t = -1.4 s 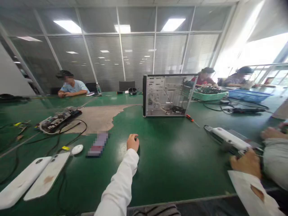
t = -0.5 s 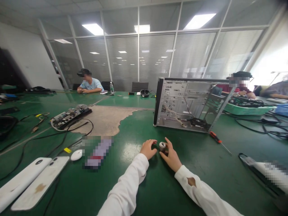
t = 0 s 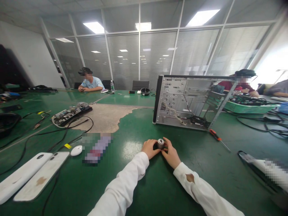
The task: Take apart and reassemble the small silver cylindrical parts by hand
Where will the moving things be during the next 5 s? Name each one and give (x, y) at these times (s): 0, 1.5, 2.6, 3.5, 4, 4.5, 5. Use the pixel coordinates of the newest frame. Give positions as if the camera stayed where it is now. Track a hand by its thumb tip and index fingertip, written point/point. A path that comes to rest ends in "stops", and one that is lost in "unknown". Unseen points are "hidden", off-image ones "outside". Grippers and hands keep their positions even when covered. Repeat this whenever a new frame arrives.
small silver cylinder: (161, 143) (161, 146) (168, 146) (168, 147) (168, 144) (166, 143) (162, 141)
left hand: (161, 151)/(159, 143) (162, 154)/(160, 146) (168, 153)/(168, 146) (169, 152)/(169, 147) (168, 148)/(165, 140) (166, 146)/(164, 140) (163, 142)/(160, 139)
right hand: (163, 151)/(163, 138) (164, 153)/(162, 142) (170, 147)/(169, 144) (169, 149)/(169, 143) (173, 143)/(173, 143) (173, 143)/(172, 144) (171, 147)/(168, 145)

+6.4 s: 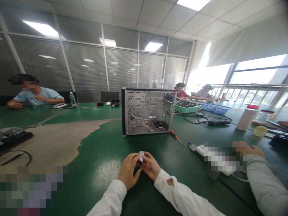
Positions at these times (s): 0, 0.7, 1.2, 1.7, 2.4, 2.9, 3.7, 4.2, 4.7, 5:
left hand: (139, 169)/(142, 157) (139, 165)/(138, 154) (138, 164)/(140, 157) (137, 161)/(136, 154) (137, 165)/(133, 152) (136, 163)/(134, 150) (139, 166)/(142, 156) (139, 166)/(140, 155) (138, 168)/(138, 156) (139, 169)/(139, 160)
right hand: (144, 156)/(143, 153) (141, 162)/(142, 153) (142, 165)/(141, 154) (141, 163)/(139, 156) (142, 165)/(140, 152) (140, 160)/(139, 159) (144, 157)/(142, 155) (143, 158)/(144, 152) (141, 165)/(139, 154) (140, 162)/(138, 159)

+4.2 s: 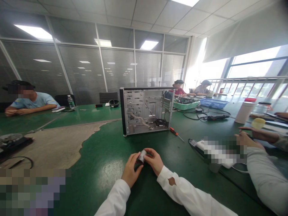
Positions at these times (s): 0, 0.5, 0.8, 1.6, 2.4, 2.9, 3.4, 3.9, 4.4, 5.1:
small silver cylinder: (142, 157) (139, 159) (139, 160) (140, 161) (137, 161) (137, 161) (139, 165) (197, 177) (225, 172) (223, 173)
left hand: (141, 165)/(142, 153) (140, 166)/(140, 155) (142, 167)/(141, 159) (142, 167)/(141, 158) (130, 165)/(134, 157) (131, 165)/(135, 159) (132, 166)/(137, 165) (134, 163)/(137, 162) stops
right hand: (145, 157)/(146, 150) (142, 163)/(141, 153) (142, 160)/(139, 158) (147, 156)/(146, 155) (155, 147)/(154, 147) (150, 154)/(149, 149) (140, 173)/(136, 159) (196, 182)/(195, 166) (226, 174)/(233, 167) (148, 163)/(143, 163)

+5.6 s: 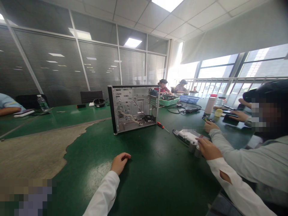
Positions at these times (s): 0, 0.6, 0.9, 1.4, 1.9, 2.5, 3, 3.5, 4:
small silver cylinder: (198, 152) (198, 152) (198, 152) (196, 151) (133, 153) (133, 153) (132, 153) (133, 153) (135, 153)
left hand: (127, 159)/(131, 157) (127, 159)/(131, 157) (128, 159)/(131, 158) (128, 159)/(131, 157) (127, 160)/(130, 157) (128, 162)/(131, 154) (131, 163)/(131, 154) stops
right hand: (199, 143)/(196, 140) (201, 146)/(200, 143) (200, 147)/(201, 147) (194, 154)/(195, 145) (136, 159)/(134, 146) (136, 161)/(133, 147) (137, 159)/(132, 150) (137, 158)/(133, 150) (137, 155)/(136, 147)

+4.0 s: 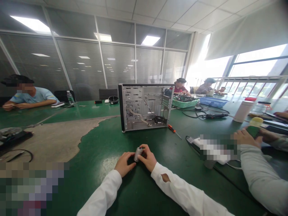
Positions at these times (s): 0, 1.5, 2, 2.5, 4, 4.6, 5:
small silver cylinder: (138, 154) (142, 150) hidden hidden (135, 155) (132, 154) (132, 154)
right hand: (139, 157)/(140, 148) (145, 148)/(146, 146) (145, 148)/(146, 147) unknown

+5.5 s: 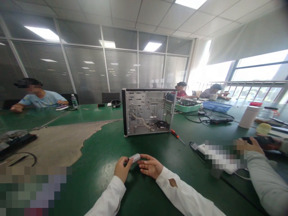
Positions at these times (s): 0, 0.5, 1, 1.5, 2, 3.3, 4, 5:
small silver cylinder: (135, 158) (137, 161) (139, 162) stops
left hand: (131, 159)/(130, 163) (134, 160)/(135, 171) (138, 163)/(138, 177) (138, 164)/(137, 160) (139, 167)/(135, 159) (141, 169)/(138, 160) (137, 169)/(136, 161) (135, 169)/(136, 161)
right hand: (145, 164)/(141, 156) (144, 166)/(141, 155) (142, 174)/(141, 156) (138, 178)/(140, 158) (139, 177)/(139, 159) (140, 176)/(139, 159) (140, 174)/(139, 155) (140, 173)/(142, 154)

